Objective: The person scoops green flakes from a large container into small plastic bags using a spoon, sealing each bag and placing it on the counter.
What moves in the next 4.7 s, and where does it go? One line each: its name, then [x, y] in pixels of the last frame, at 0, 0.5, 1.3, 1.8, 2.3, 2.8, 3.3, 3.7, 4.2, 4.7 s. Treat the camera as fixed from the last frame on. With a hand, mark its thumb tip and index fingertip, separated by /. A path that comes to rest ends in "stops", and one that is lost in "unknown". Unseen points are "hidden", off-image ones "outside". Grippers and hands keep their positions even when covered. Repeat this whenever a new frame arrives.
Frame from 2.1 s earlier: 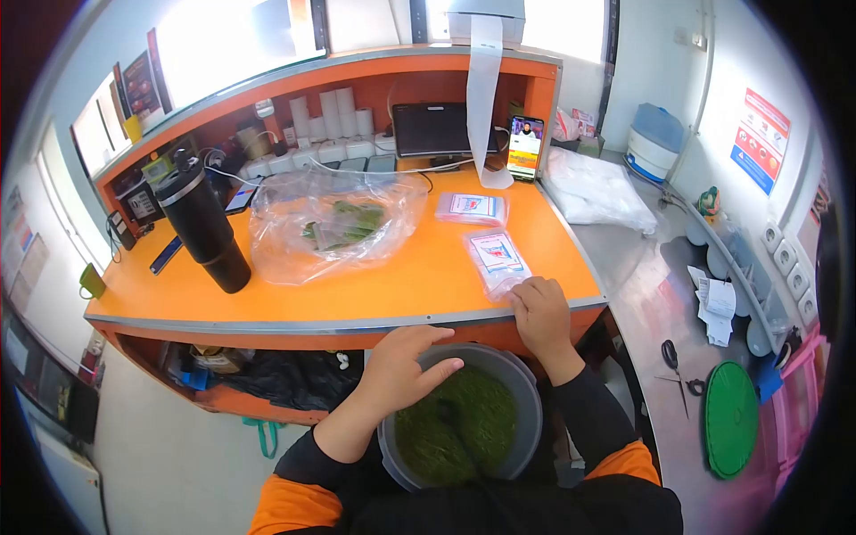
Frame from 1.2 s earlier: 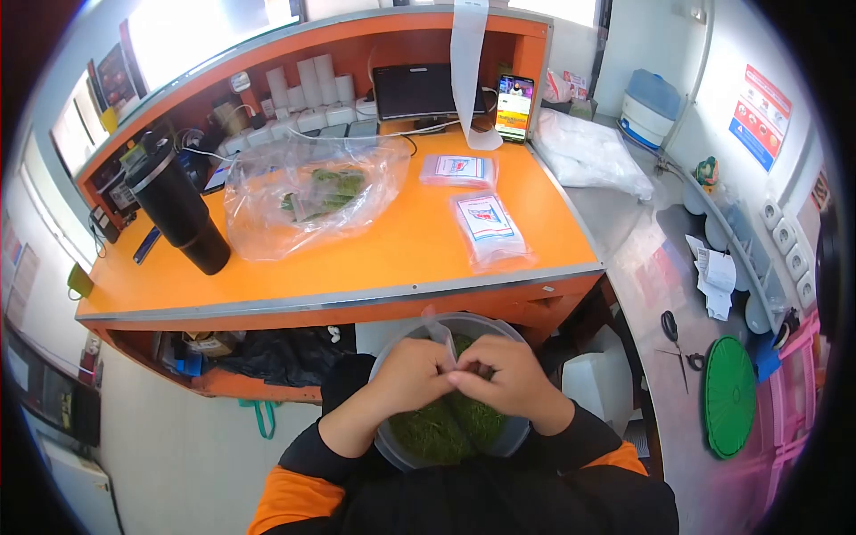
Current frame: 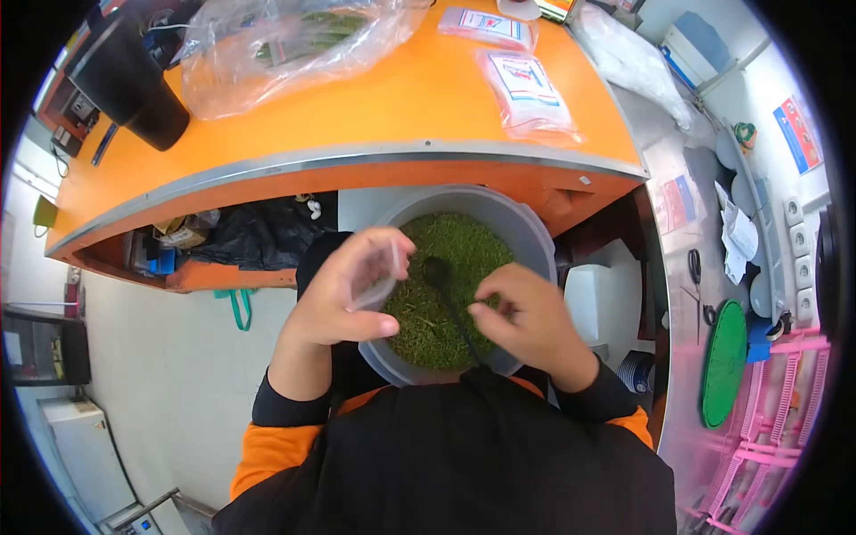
black spoon: [452, 305] [461, 276] [524, 273] [472, 322] stops
small clear zip bag: [376, 276] [371, 287] [464, 274] [461, 278] [475, 299] [465, 286] [264, 28] hidden hidden hidden
small clear zip bag: hidden hidden hidden hidden hidden hidden hidden [541, 140] [521, 297] [470, 311]
left hand: [395, 332]/[406, 245] [407, 348]/[386, 238] [484, 307]/[457, 245] [474, 295]/[453, 241] [460, 291]/[447, 288] [463, 269]/[459, 264] [283, 33]/[256, 19] [446, 167]/[420, 125] [488, 300]/[502, 277] [482, 326]/[468, 313]
right hand: [482, 319]/[482, 302] [490, 302]/[481, 291] [571, 288]/[575, 283] [476, 310]/[477, 293] [504, 285]/[505, 266] [535, 230]/[530, 210] [543, 143]/[548, 123] [540, 160]/[546, 140] [540, 256]/[532, 254] [473, 316]/[483, 324]

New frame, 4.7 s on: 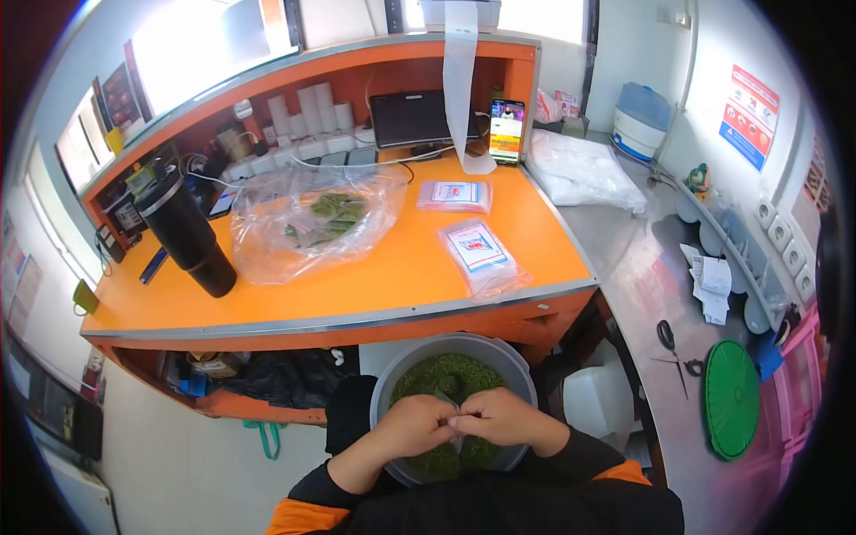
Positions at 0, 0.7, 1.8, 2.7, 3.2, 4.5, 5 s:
black spoon: [451, 388] [451, 388] [451, 388] [466, 426] [487, 389] [436, 426] [436, 426]
small clear zip bag: [453, 420] [457, 425] [362, 389] [395, 391] [438, 394] [455, 410] [408, 323]
left hand: [463, 429]/[454, 423] [458, 438]/[448, 440] [368, 419]/[386, 372] [419, 420]/[402, 359] [453, 419]/[441, 375] [443, 409]/[444, 410] [367, 302]/[368, 297]
right hand: [454, 423]/[466, 429] [459, 429]/[461, 430] [459, 414]/[464, 406] [491, 422]/[490, 419] [525, 395]/[527, 388] [474, 408]/[472, 391] [503, 314]/[501, 297]

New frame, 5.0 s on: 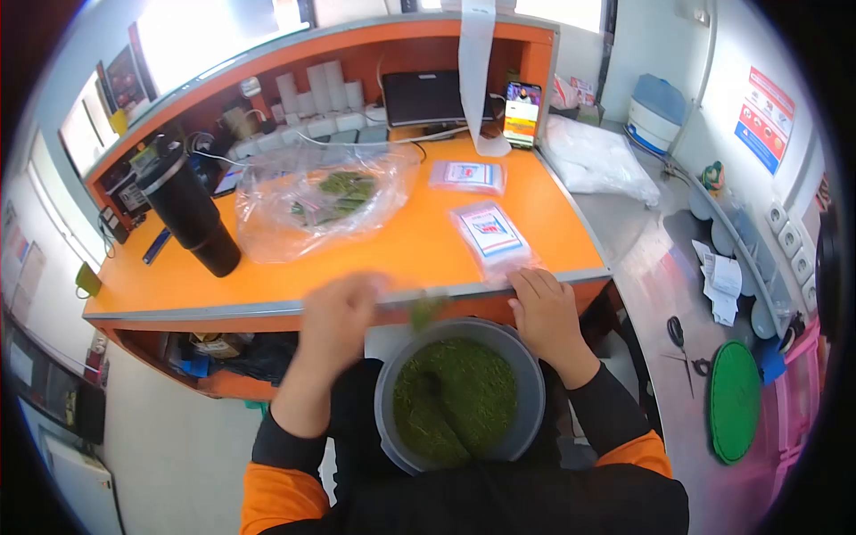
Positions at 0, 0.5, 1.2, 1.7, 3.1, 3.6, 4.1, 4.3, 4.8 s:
black spoon: [445, 415] [445, 415] [445, 415] [445, 415] [437, 402] [444, 416] [495, 387] [503, 377] [482, 360]
small clear zip bag: [420, 306] [311, 202] hidden hidden hidden hidden hidden hidden hidden
small clear zip bag: hidden [512, 282] [454, 378] [459, 381] [385, 392] [377, 379] [425, 379] [436, 379] [437, 378]
left hand: [377, 283]/[378, 278] [411, 329]/[391, 287] [473, 406]/[459, 402] [455, 405]/[441, 407] [397, 439]/[409, 367] [412, 412]/[380, 339] [452, 405]/[437, 355] [460, 401]/[443, 361] [462, 398]/[439, 355]
right hand: [517, 300]/[515, 283] [515, 288]/[526, 281] [472, 385]/[485, 382] [480, 402]/[483, 396] [454, 436]/[456, 426] [467, 420]/[475, 422] [524, 391]/[525, 390] [536, 384]/[536, 381] [508, 375]/[510, 361]

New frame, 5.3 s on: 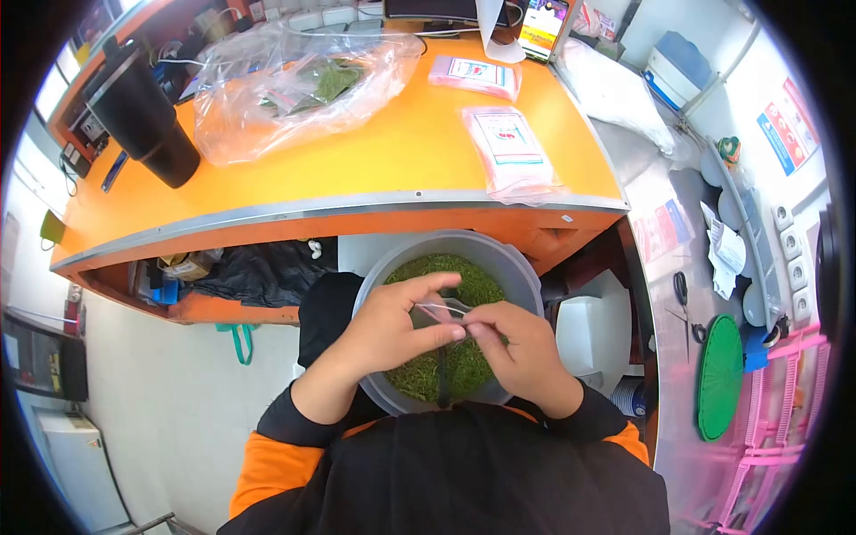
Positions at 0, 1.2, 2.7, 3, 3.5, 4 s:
small clear zip bag: [444, 314] [329, 64] hidden hidden hidden hidden
small clear zip bag: hidden [527, 189] [456, 345] [447, 326] [434, 364] [352, 313]
left hand: [460, 334]/[456, 285] [301, 112]/[270, 82] [469, 372]/[452, 358] [447, 346]/[434, 340] [449, 352]/[449, 327] [348, 349]/[376, 266]
right hand: [474, 329]/[470, 318] [532, 211]/[530, 197] [465, 357]/[469, 367] [473, 331]/[479, 332] [462, 376]/[461, 366] [463, 336]/[466, 326]

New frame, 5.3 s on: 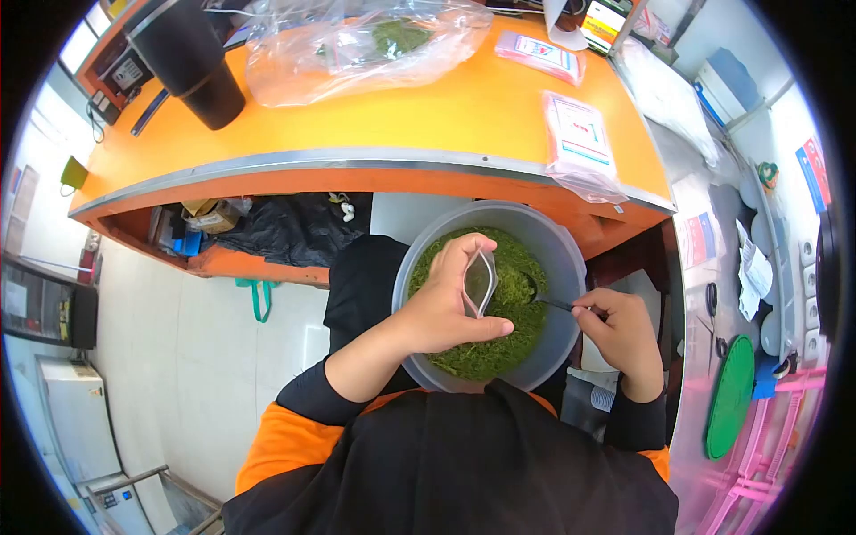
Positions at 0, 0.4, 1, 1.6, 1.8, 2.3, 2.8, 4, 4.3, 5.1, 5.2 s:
black spoon: [548, 302] [551, 286] [516, 312] [483, 335] stops
small clear zip bag: [479, 282] [503, 280] [495, 291] [496, 316] [496, 319] [475, 272] [384, 43] hidden hidden hidden hidden
open pack of zip bags with printed label: [579, 143] [579, 143] [579, 143] [579, 143] [579, 143] [579, 143] [579, 143] [579, 143] [584, 130] [587, 112] [590, 110]
left hand: [502, 327]/[493, 247] [517, 315]/[506, 247] [510, 307]/[496, 257] [473, 328]/[460, 322] [473, 326]/[458, 323] [477, 251]/[475, 248] [364, 32]/[356, 24] [508, 222]/[503, 179] [535, 297]/[538, 262] [515, 312]/[517, 285] [516, 313]/[517, 286]
right hand: [585, 308]/[585, 308] [593, 303]/[598, 297] [501, 323]/[505, 299] [529, 302]/[539, 285] [521, 309]/[530, 296] [531, 290]/[532, 268] unknown

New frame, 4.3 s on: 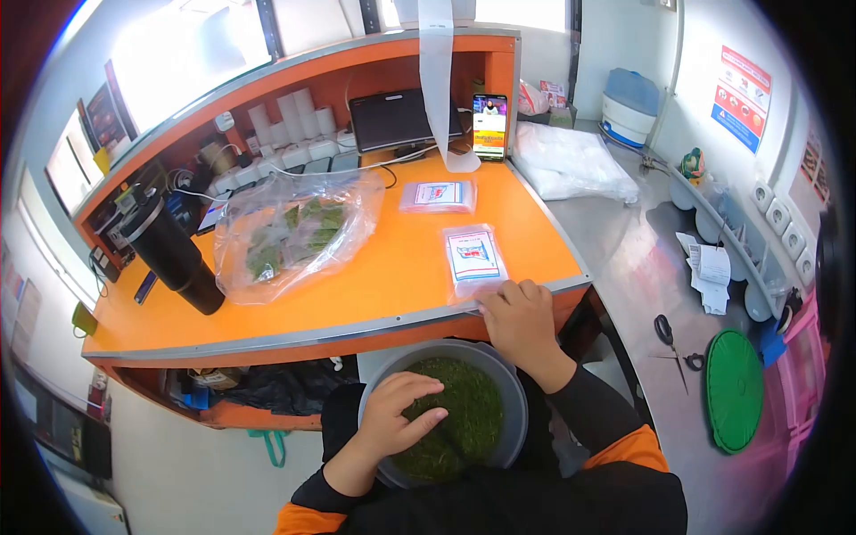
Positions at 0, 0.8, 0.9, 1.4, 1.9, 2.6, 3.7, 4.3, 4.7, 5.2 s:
small clear zip bag: hidden hidden hidden hidden [472, 276] [500, 301] [435, 421] [425, 401] [430, 428] [386, 422]
open pack of zip bags with printed label: [473, 259] [476, 240] [478, 237] [483, 225] [475, 240] stops
left hand: [445, 412]/[439, 388] [446, 424]/[443, 404] [447, 425]/[444, 405] [447, 425]/[444, 405] [447, 424]/[444, 404] [447, 424]/[444, 404] [444, 442]/[436, 446] [419, 417]/[413, 420] [431, 424]/[428, 416] [390, 449]/[399, 409]
right hand: [489, 312]/[483, 293] [490, 288]/[486, 264] [491, 286]/[488, 258] [491, 252]/[495, 251] [482, 285]/[486, 278] [487, 302]/[520, 301] [443, 438]/[449, 435] [442, 419]/[449, 414] [444, 442]/[445, 433] [442, 434]/[424, 418]

